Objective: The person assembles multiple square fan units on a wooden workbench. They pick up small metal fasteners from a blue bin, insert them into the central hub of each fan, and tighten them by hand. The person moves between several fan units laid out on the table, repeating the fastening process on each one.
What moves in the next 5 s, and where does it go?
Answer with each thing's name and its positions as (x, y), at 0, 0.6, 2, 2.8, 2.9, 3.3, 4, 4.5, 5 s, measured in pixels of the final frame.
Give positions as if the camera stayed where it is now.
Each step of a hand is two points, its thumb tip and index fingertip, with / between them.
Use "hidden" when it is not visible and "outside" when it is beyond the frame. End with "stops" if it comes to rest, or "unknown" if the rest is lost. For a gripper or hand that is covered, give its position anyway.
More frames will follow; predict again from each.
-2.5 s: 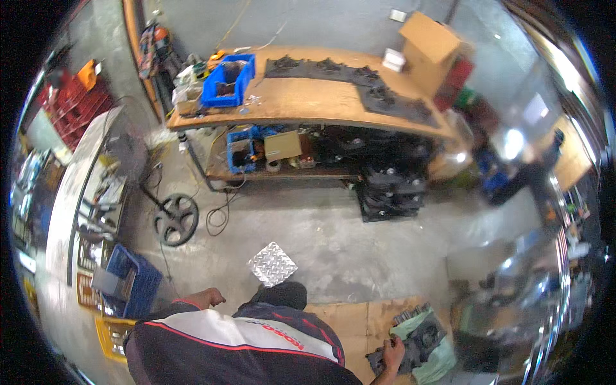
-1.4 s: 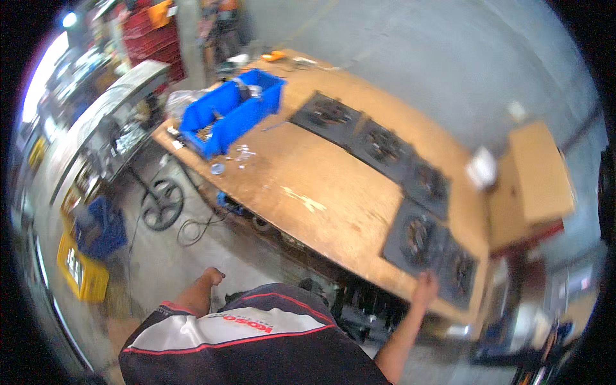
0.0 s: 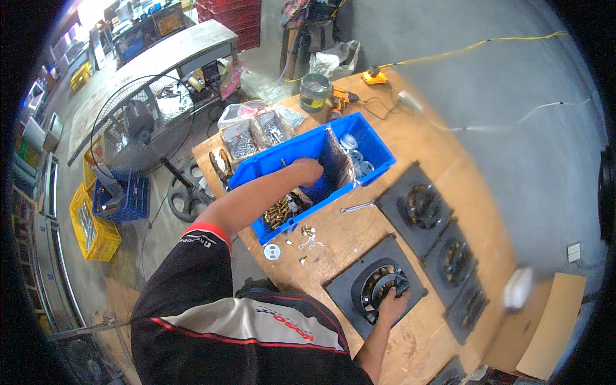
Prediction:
round silver metal disc: hidden hidden hidden hidden hidden hidden hidden (342, 231) (343, 246)
left hand: (306, 181)/(306, 180) (297, 187)/(297, 184) (335, 238)/(336, 226) (324, 171)/(325, 162) (344, 158)/(346, 151) (368, 163)/(367, 161) (371, 136)/(364, 131) (344, 237)/(344, 221) (335, 263)/(346, 241)
right hand: (393, 289)/(407, 289) (393, 290)/(409, 289) (341, 229)/(341, 228) (369, 266)/(367, 264) (374, 279)/(374, 277) (369, 283)/(378, 279) (351, 254)/(352, 249) (324, 242)/(320, 242) (345, 255)/(341, 254)

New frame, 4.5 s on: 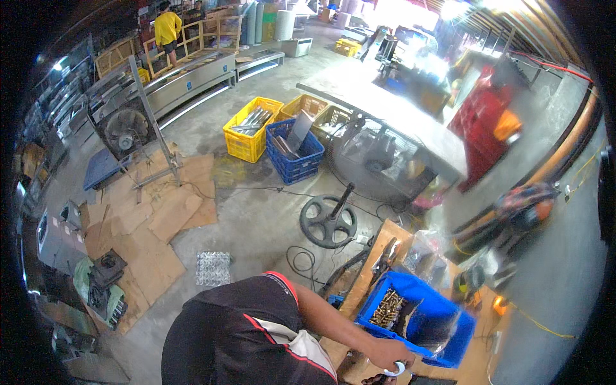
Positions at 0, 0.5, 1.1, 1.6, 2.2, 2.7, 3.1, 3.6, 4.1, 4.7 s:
round silver metal disc: (395, 369) (383, 376) (426, 341) (414, 370) outside outside outside (362, 384) (364, 368) (365, 367)
round silver metal disc: hidden hidden (424, 293) hidden hidden hidden (416, 326) hidden hidden hidden
left hand: (392, 373)/(403, 366) (373, 379)/(391, 376) (435, 292)/(440, 290) (411, 316)/(412, 313) (412, 316)/(414, 317) (410, 314)/(410, 313) (433, 330)/(432, 325) (374, 369)/(380, 364) (361, 349)/(363, 348) (356, 341)/(357, 337)
right hand: (376, 361)/(370, 358) (374, 381)/(370, 378) (418, 347)/(418, 349) (406, 375)/(402, 374) (426, 371)/(427, 367) outside outside (360, 372)/(358, 374) (363, 376)/(367, 375) (359, 371)/(363, 370)

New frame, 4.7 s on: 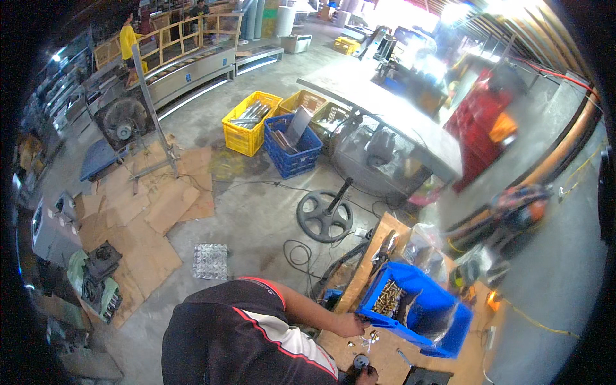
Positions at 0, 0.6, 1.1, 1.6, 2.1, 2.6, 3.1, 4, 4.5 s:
round silver metal disc: (361, 362) (361, 363) (356, 361) (359, 363) (344, 377) outside outside outside outside
small brass fitting with white tape: hidden hidden hidden (365, 357) (361, 367) outside outside outside outside
left hand: (354, 335)/(355, 332) (343, 348)/(347, 342) (350, 346)/(351, 342) (358, 357)/(364, 353) (352, 371)/(364, 364) outside outside outside outside
right hand: (354, 366)/(359, 365) (361, 367)/(356, 369) (358, 365)/(355, 366) (357, 372)/(358, 371) (343, 384)/outside outside outside outside outside

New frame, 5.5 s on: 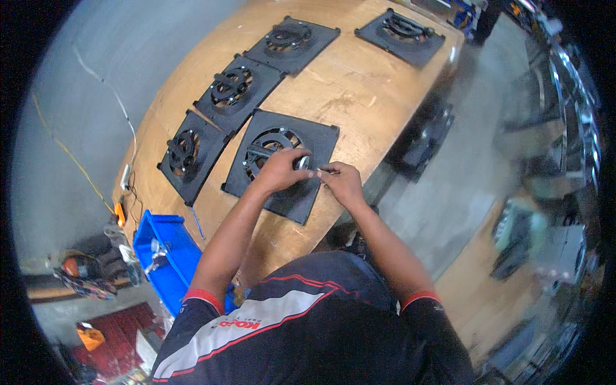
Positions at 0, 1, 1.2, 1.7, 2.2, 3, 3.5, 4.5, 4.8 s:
round silver metal disc: (303, 164) (299, 165) (300, 163) (303, 165) (302, 164) (305, 164) (308, 165) (306, 175) (287, 181)
small brass fitting with white tape: (321, 172) (308, 170) (308, 169) (310, 172) (312, 171) (331, 148) (333, 154) (330, 183) (310, 190)
left hand: (309, 176)/(308, 154) (299, 183)/(306, 160) (300, 180)/(307, 158) (301, 181)/(308, 157) (301, 181)/(308, 156) (302, 181)/(309, 157) (306, 182)/(311, 157) (313, 190)/(312, 182) (295, 198)/(295, 189)
right hand: (319, 175)/(322, 169) (310, 173)/(310, 164) (309, 168)/(309, 162) (310, 172)/(310, 166) (310, 171)/(310, 166) (333, 151)/(332, 145) (331, 159)/(332, 152) (323, 191)/(324, 181) (304, 199)/(303, 186)

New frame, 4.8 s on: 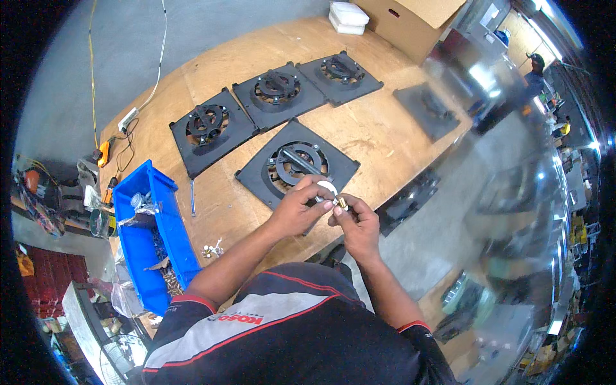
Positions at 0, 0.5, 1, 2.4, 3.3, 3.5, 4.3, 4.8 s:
round silver metal disc: (326, 189) (322, 199) (317, 198) (320, 180) (323, 182) stops
small brass fitting with white tape: (342, 203) (332, 216) (338, 214) (325, 187) (325, 186) (326, 186) (329, 188) (331, 187)
left hand: (329, 205)/(329, 198) (317, 206)/(320, 209) (325, 211)/(325, 190) (315, 193)/(325, 179) (318, 195)/(329, 177) stops
right hand: (335, 209)/(335, 198) (330, 224)/(333, 202) (337, 219)/(339, 207) (324, 188)/(324, 186) (326, 188)/(323, 192) (326, 186)/(327, 188) (328, 186)/(328, 191) (329, 185)/(325, 193)

